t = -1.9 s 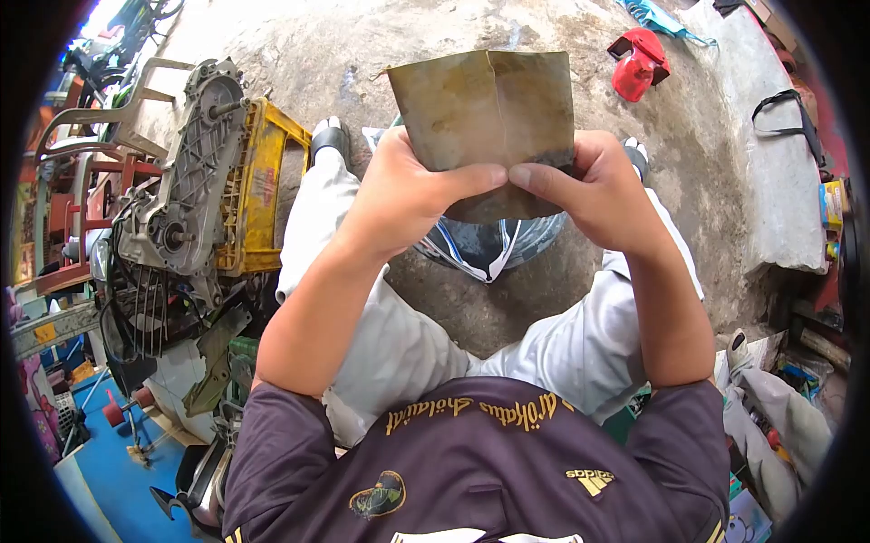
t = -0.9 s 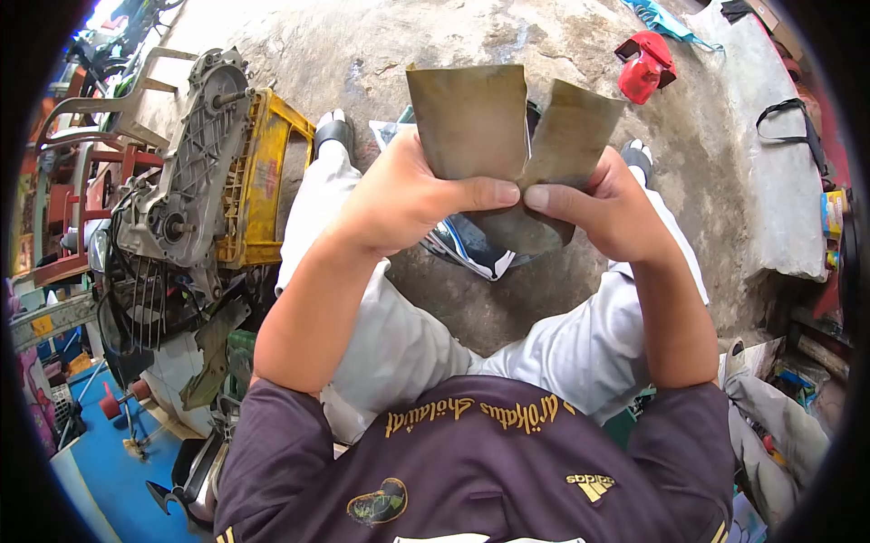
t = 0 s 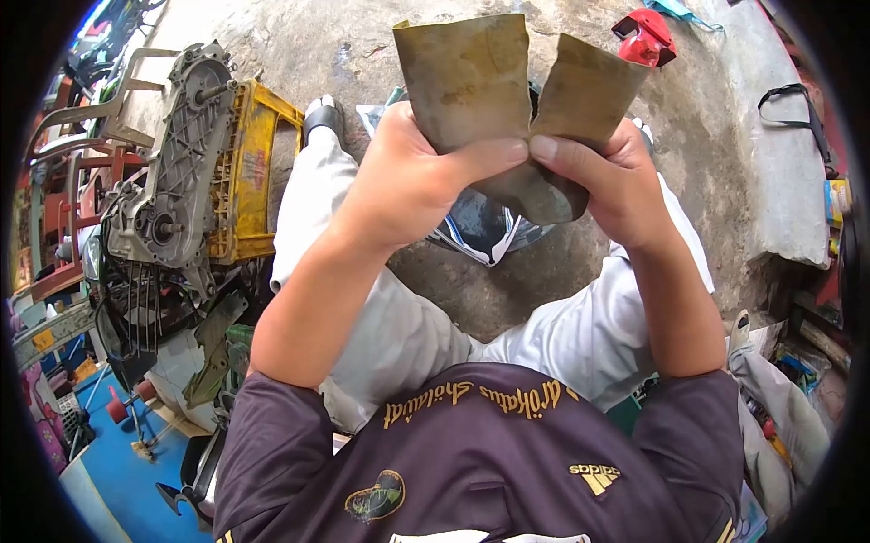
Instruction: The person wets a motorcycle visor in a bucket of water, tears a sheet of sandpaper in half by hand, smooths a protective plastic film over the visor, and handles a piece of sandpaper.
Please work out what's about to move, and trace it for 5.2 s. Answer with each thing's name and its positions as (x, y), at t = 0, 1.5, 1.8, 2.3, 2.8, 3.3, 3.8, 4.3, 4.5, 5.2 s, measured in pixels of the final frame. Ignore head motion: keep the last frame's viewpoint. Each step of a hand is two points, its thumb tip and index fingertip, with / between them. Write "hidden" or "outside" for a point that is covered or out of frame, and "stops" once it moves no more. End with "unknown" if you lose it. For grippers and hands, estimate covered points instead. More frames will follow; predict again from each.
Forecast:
wide piece of sandpaper: (468, 98) (461, 84) (449, 87) (473, 75) (468, 65) (452, 26) (457, 54) (429, 39) (446, 41) (433, 37)
narrow piece of sandpaper: (582, 109) (586, 92) (579, 81) (571, 82) (593, 72) (606, 59) (567, 68) (609, 48) (558, 46) (589, 41)
left hand: (520, 147)/(523, 128) (523, 145)/(519, 123) (518, 143)/(511, 124) (513, 141)/(505, 138) (513, 129)/(512, 123) (507, 112)/(505, 120) (501, 125)/(498, 127) (509, 94)/(512, 102) (501, 106)/(495, 112) (509, 108)/(506, 114)
right hand: (537, 147)/(521, 149) (547, 143)/(522, 135) (545, 138)/(521, 126) (537, 148)/(514, 136) (536, 136)/(520, 133) (532, 109)/(517, 111) (526, 136)/(509, 136) (539, 100)/(525, 110) (530, 123)/(524, 133) (538, 117)/(523, 119)

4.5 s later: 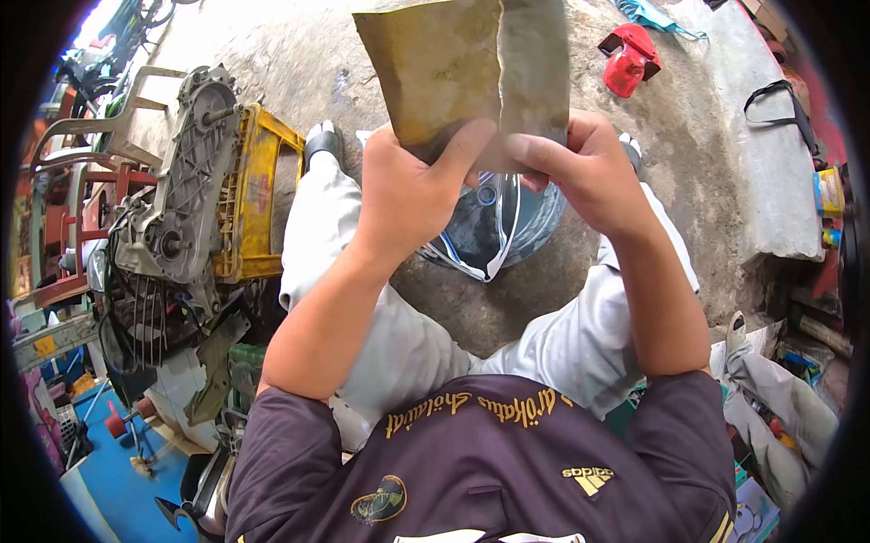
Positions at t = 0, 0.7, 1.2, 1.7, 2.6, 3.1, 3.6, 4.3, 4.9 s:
wide piece of sandpaper: (438, 75) (427, 72) (387, 74) (437, 77) (539, 136) (619, 142) (644, 135) (658, 102) (641, 131)
narrow piece of sandpaper: (534, 75) (560, 68) (597, 66) (554, 77) (733, 213) (747, 194) (760, 167) (724, 158) (663, 171)
left hand: (486, 131)/(482, 136) (493, 132)/(491, 138) (460, 122)/(456, 135) (477, 127)/(470, 140) (537, 235)/(511, 213) (603, 223)/(587, 192) (639, 193)/(632, 163) (646, 131)/(643, 122) (632, 151)/(627, 146)
right hand: (512, 144)/(508, 154) (518, 139)/(506, 141) (545, 120)/(542, 131) (523, 137)/(532, 139) (682, 295)/(687, 241) (696, 287)/(696, 232) (722, 238)/(723, 202) (701, 201)/(698, 174) (647, 186)/(647, 183)

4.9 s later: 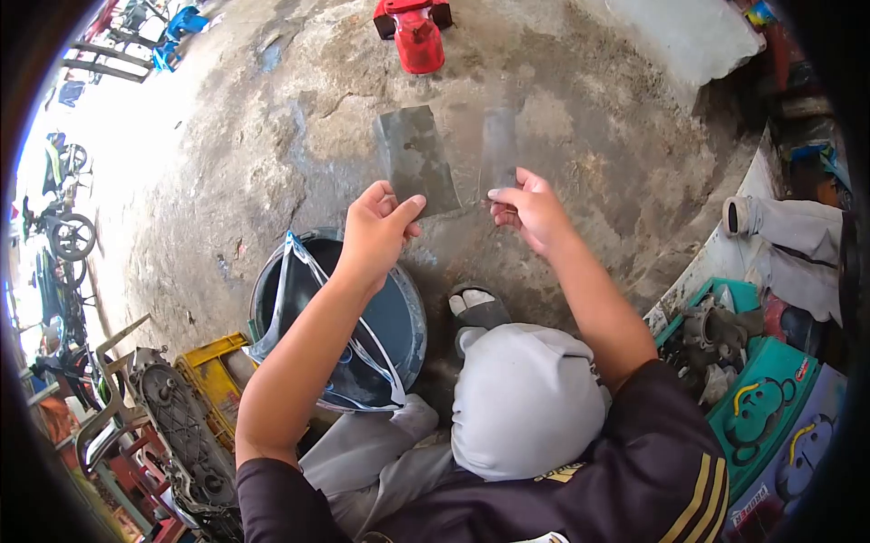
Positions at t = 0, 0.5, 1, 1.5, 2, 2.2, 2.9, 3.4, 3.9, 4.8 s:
wide piece of sandpaper: (417, 160) (430, 163) (421, 172) (331, 243) (215, 451) (228, 447) (253, 394) (264, 403) hidden hidden
narrow piece of sandpaper: (500, 152) hidden hidden hidden hidden hidden hidden (306, 382) (307, 380) (341, 284)
left hand: (422, 199)/(414, 198) (434, 200)/(426, 195) (426, 211)/(419, 206) (351, 309)/(338, 290) (226, 474)/(230, 452) (236, 460)/(237, 450) (253, 413)/(243, 391) (261, 418)/(255, 401) (256, 418)/(245, 399) (273, 372)/(244, 339)
right hand: (492, 192)/(493, 184) (481, 165)/(491, 167) (453, 178)/(447, 184) (370, 239)/(364, 225) (249, 472)/(236, 439) (270, 480)/(244, 435) (326, 385)/(299, 388) (322, 380)/(297, 380) (322, 377)/(299, 376) (351, 292)/(337, 274)

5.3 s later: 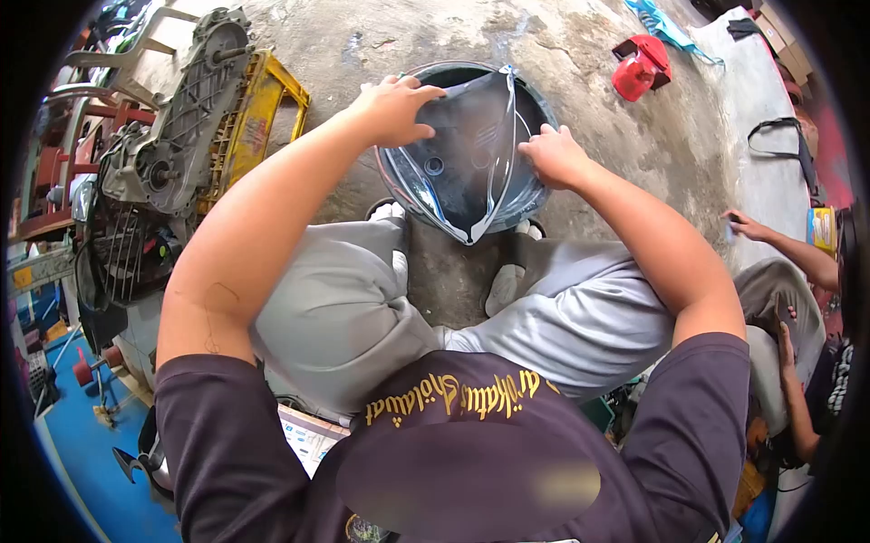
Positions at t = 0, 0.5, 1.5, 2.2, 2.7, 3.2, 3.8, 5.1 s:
narrow piece of sandpaper: hidden hidden hidden hidden (481, 147) hidden hidden (478, 181)
left hand: (429, 137)/(441, 96) (410, 122)/(426, 77) (397, 122)/(408, 95) (417, 132)/(439, 100) (400, 135)/(422, 98) (400, 145)/(424, 101) (416, 162)/(435, 101) (427, 166)/(443, 98)
right hand: (542, 166)/(528, 156) (529, 163)/(528, 163) (520, 169)/(506, 157) (469, 135)/(454, 127) (488, 158)/(476, 147) (471, 180)/(458, 172) (481, 163)/(472, 154) (480, 193)/(484, 176)

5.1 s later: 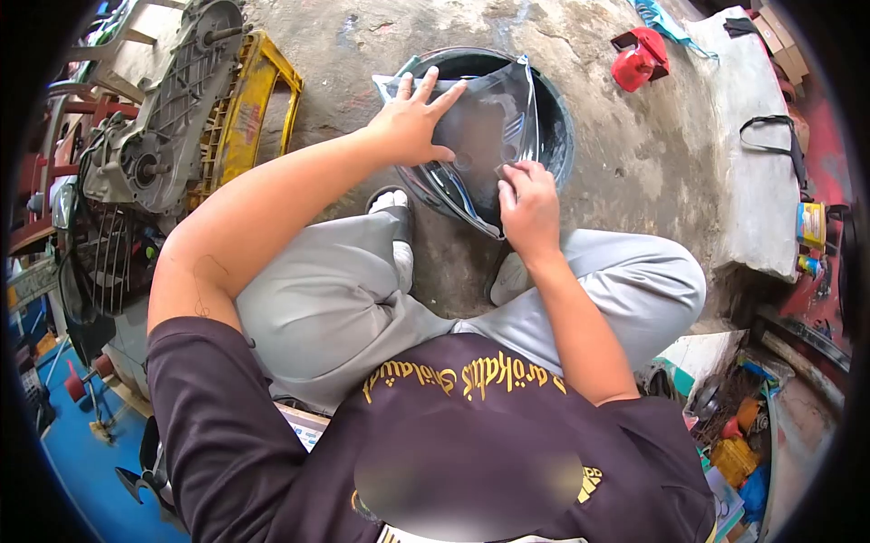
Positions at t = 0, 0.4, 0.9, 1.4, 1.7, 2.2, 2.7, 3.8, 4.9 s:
narrow piece of sandpaper: (502, 172) (488, 194) (503, 187) (489, 200) (484, 201) (497, 183) (492, 165) hidden hidden
right hand: (504, 185)/(508, 168) (485, 213)/(483, 192) (500, 201)/(506, 181) (488, 213)/(491, 195) (489, 209)/(490, 199) (500, 176)/(505, 170) (492, 163)/(499, 156) (486, 91)/(498, 86) (493, 90)/(500, 64)

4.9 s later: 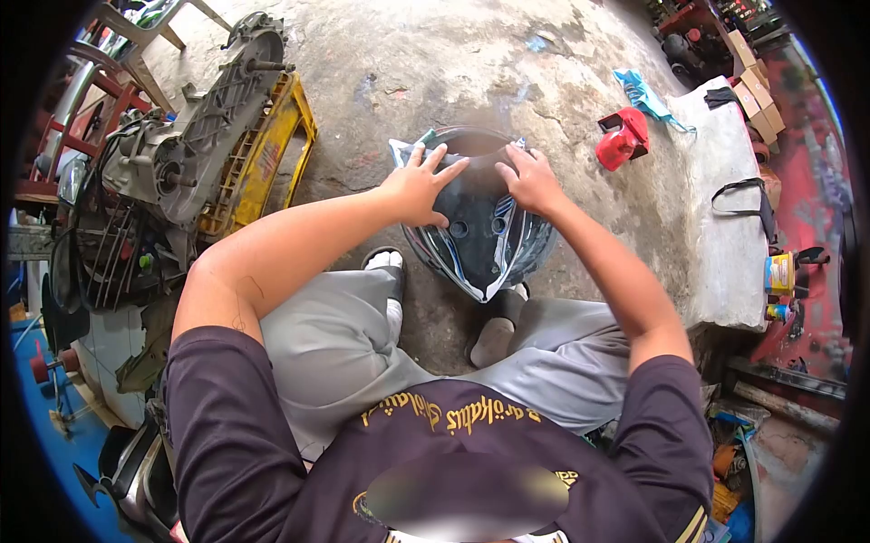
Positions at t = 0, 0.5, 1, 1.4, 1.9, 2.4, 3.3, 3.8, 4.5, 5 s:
narrow piece of sandpaper: hidden hidden hidden (529, 165) (576, 150) (603, 164) (580, 156) (591, 173) (611, 183) (604, 190)
dark triangular motorcycle visor: hidden (479, 212) (484, 210) (487, 210) (506, 221) stops
right hand: (497, 169)/(504, 147) (504, 218)/(513, 164) (511, 194)/(521, 161) (523, 168)/(527, 160) (589, 159)/(590, 128) (617, 182)/(631, 129) (593, 163)/(595, 134) (613, 180)/(615, 146) (627, 190)/(634, 153) (615, 204)/(624, 158)

